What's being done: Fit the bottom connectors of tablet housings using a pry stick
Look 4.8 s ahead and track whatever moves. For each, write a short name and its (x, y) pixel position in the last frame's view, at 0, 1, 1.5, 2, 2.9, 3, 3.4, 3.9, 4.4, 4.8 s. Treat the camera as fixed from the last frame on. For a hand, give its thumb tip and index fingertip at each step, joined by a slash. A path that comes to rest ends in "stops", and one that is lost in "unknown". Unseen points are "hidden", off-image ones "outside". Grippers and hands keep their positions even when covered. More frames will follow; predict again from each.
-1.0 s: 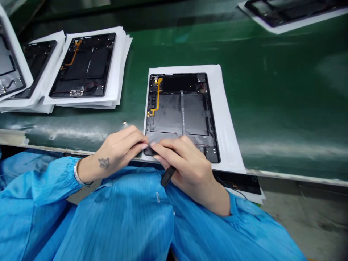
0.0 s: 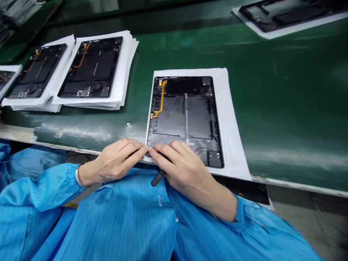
black pry stick: (158, 178) hidden hidden hidden (186, 201) (195, 206) (181, 155) (177, 159) stops
left hand: (137, 159)/(150, 150) (146, 157)/(155, 138) (146, 157)/(154, 137) (146, 155)/(154, 137) (139, 153)/(149, 146) (141, 155)/(150, 147) (150, 164)/(157, 148) (140, 156)/(150, 151) (139, 153)/(149, 149) (138, 154)/(150, 148)
right hand: (155, 160)/(150, 152) (160, 153)/(150, 149) (152, 157)/(157, 159) (151, 155)/(153, 154) (169, 168)/(161, 161) (176, 168)/(167, 162) (160, 150)/(155, 155) (157, 153)/(152, 156) stops

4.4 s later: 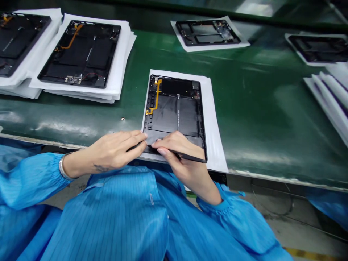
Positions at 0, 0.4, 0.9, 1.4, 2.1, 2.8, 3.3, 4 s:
black pry stick: (178, 154) (177, 155) (177, 155) (177, 154) (174, 152) (203, 171) (203, 175) (205, 160)
left hand: (135, 149)/(145, 145) (134, 149)/(146, 144) (136, 149)/(146, 144) (135, 147)/(145, 145) (132, 147)/(145, 145) (133, 147)/(146, 145) (129, 145)/(144, 144) (157, 97)/(150, 86)
right hand: (158, 147)/(152, 151) (156, 148)/(150, 151) (157, 149)/(150, 151) (156, 147)/(150, 151) (153, 148)/(149, 152) (178, 160)/(170, 158) (181, 159)/(173, 159) (183, 147)/(174, 147)

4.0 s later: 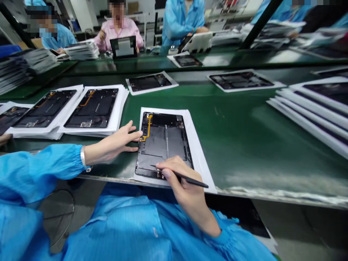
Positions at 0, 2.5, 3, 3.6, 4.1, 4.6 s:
black pry stick: (181, 176) hidden hidden hidden (176, 201) (178, 208)
black tablet housing on white sheet: (164, 145) (89, 106) stops
black tablet housing on white sheet: (150, 82) (248, 118) (224, 124) stops
black tablet housing on white sheet: (239, 80) (239, 80) (203, 79) (169, 79) (149, 147) (156, 147)
right hand: (164, 167)/(156, 167) (241, 98)/(247, 91) unknown

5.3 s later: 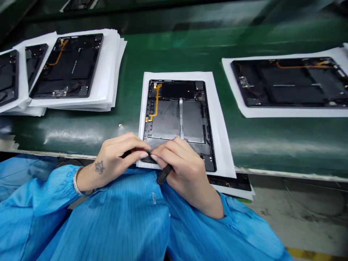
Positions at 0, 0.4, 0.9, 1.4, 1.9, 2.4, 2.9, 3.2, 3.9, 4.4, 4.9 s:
black pry stick: (164, 173) (163, 184) (157, 183) (158, 175) (160, 177) (155, 182) (156, 182) hidden hidden hidden (206, 180)
left hand: (147, 152)/(150, 151) (143, 152)/(143, 153) (140, 153)/(144, 154) (143, 150)/(147, 150) (143, 148)/(143, 151) (138, 155)/(143, 154) (134, 166)/(144, 157) (139, 157)/(145, 144) (140, 157)/(149, 141) (140, 158)/(148, 141) (132, 154)/(142, 142)
right hand: (159, 154)/(152, 160) (160, 159)/(151, 154) (155, 161)/(148, 155) (158, 152)/(149, 156) (153, 156)/(149, 153) (157, 160)/(146, 153) (147, 179)/(146, 152) (161, 159)/(150, 146) (159, 158)/(147, 153) (150, 161)/(150, 157) (184, 163)/(173, 141)

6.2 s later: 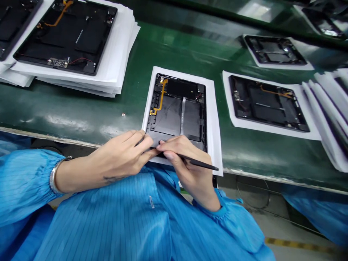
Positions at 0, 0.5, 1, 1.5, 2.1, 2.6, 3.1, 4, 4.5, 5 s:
black pry stick: (188, 159) (182, 163) (208, 169) (211, 173) (248, 154) (277, 139) (241, 149) outside (239, 153) (232, 139)
black tablet housing on white sheet: (177, 117) (177, 117) (177, 117) (177, 117) (148, 62) (68, 31) stops
black tablet housing on white sheet: (275, 51) (275, 51) (275, 51) (275, 51) (275, 51) (275, 51) (303, 11) (183, 91) (189, 108) (185, 107)
left hand: (148, 153)/(152, 147) (138, 152)/(148, 148) (149, 151)/(154, 146) (142, 131)/(163, 118) (126, 2)/(124, 14) outside (223, 46)/(232, 38) (176, 129)/(174, 133) (140, 124)/(146, 125) (155, 125)/(153, 131)
right hand: (163, 149)/(156, 152) (158, 153)/(152, 155) (183, 158)/(175, 159) (185, 161)/(176, 161) unknown

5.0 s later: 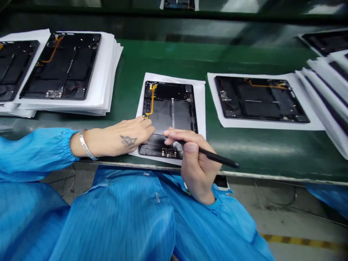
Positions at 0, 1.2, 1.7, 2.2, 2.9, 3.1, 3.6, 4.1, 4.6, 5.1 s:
black pry stick: (202, 151) (154, 164) (150, 170) (146, 168) hidden hidden hidden hidden hidden (175, 193)
left hand: (145, 138)/(143, 144) (145, 144)/(146, 147) (138, 147)/(139, 147) (130, 148)/(139, 143) (136, 149)/(145, 134) (136, 149)/(145, 135) (137, 149)/(146, 135) (138, 149)/(145, 136) (135, 151)/(142, 131) (130, 151)/(141, 146)
right hand: (189, 143)/(170, 139) (154, 148)/(148, 155) (157, 152)/(145, 147) (151, 153)/(141, 146) (156, 149)/(143, 145) (156, 151)/(140, 143) (150, 151)/(142, 148) (142, 152)/(145, 154) (154, 147)/(143, 139) (151, 171)/(148, 160)

